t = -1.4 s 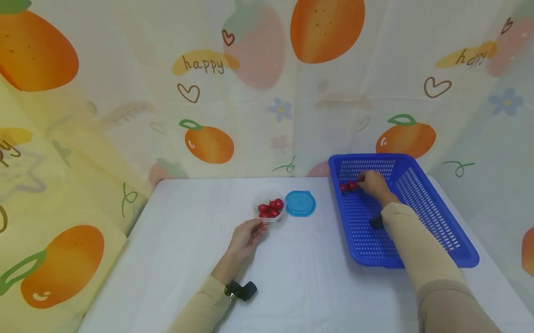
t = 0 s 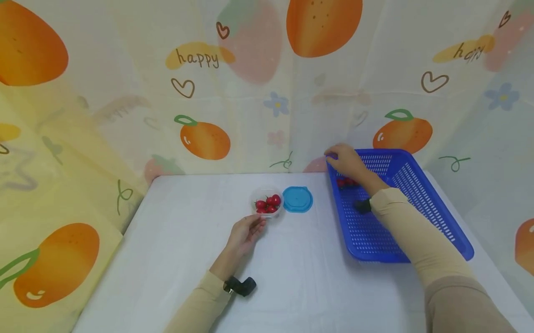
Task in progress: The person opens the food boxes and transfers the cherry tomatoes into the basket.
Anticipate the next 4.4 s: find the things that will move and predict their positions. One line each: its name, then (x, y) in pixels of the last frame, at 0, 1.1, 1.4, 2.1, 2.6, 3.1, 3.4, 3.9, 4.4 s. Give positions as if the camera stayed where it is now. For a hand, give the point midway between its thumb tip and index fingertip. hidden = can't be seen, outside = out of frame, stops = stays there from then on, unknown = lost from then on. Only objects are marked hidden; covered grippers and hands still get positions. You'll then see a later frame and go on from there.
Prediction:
red cherry tomato: (275, 200) (275, 200) (275, 200) hidden hidden (273, 196) (277, 183) (299, 165) (332, 155)
right hand: (321, 157) (267, 192) (265, 199) (267, 206) (266, 206) (267, 200) (269, 189) (287, 171) (319, 161)

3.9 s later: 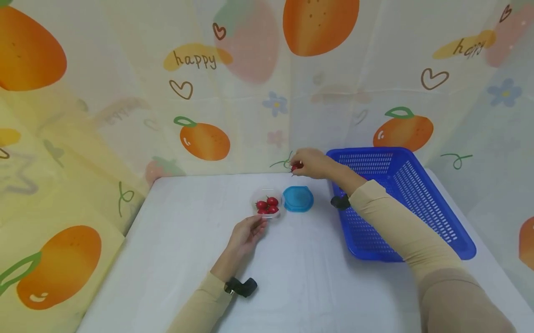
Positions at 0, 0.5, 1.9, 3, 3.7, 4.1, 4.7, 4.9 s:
red cherry tomato: (298, 165) (331, 154) (374, 176) (370, 182) stops
right hand: (287, 171) (318, 161) (366, 177) (352, 160) (311, 156) (295, 162) (272, 176) (268, 180)

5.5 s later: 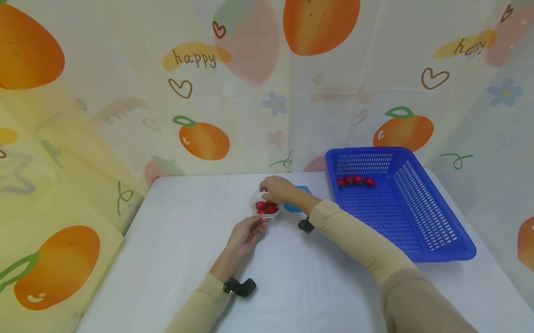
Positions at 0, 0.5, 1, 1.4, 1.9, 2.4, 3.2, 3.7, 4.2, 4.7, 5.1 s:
red cherry tomato: (260, 204) hidden hidden hidden (258, 200) (267, 190) (300, 161) (323, 160) (339, 167) (344, 177) (344, 189)
right hand: (257, 195) (252, 202) (254, 206) (254, 205) (251, 202) (258, 195) (291, 164) (315, 163) (331, 168) (336, 182) (336, 191)

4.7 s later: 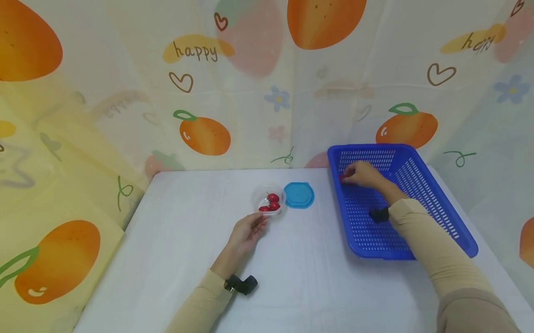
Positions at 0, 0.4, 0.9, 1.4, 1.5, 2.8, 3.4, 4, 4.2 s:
red cherry tomato: (346, 174) (346, 186) (347, 189) stops
right hand: (338, 179) (337, 188) (336, 189) (339, 172) (338, 168) (267, 186) (261, 202) (262, 207) (263, 208)

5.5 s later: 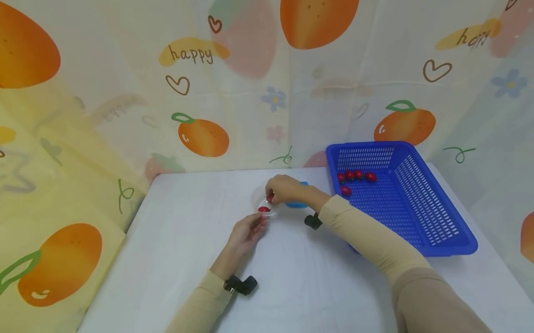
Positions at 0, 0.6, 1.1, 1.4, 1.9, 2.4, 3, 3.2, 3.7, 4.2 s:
red cherry tomato: (270, 198) (291, 181) (318, 169) (333, 165) (351, 171) (354, 184) (361, 188) stops
right hand: (266, 200) (284, 184) (308, 170) (327, 166) (344, 175) (346, 187) (341, 177) (335, 170) (309, 162) (283, 172)

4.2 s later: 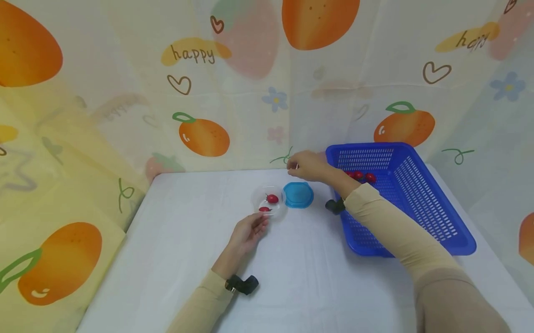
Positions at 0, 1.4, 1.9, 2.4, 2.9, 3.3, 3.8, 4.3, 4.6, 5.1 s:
red cherry tomato: (272, 198) hidden hidden hidden (270, 189) (276, 179) (295, 167) (323, 154) (342, 151) (359, 162)
right hand: (283, 172) (261, 202) (260, 205) (261, 204) (265, 192) (268, 183) (286, 171) (314, 158) (333, 153) (351, 163)

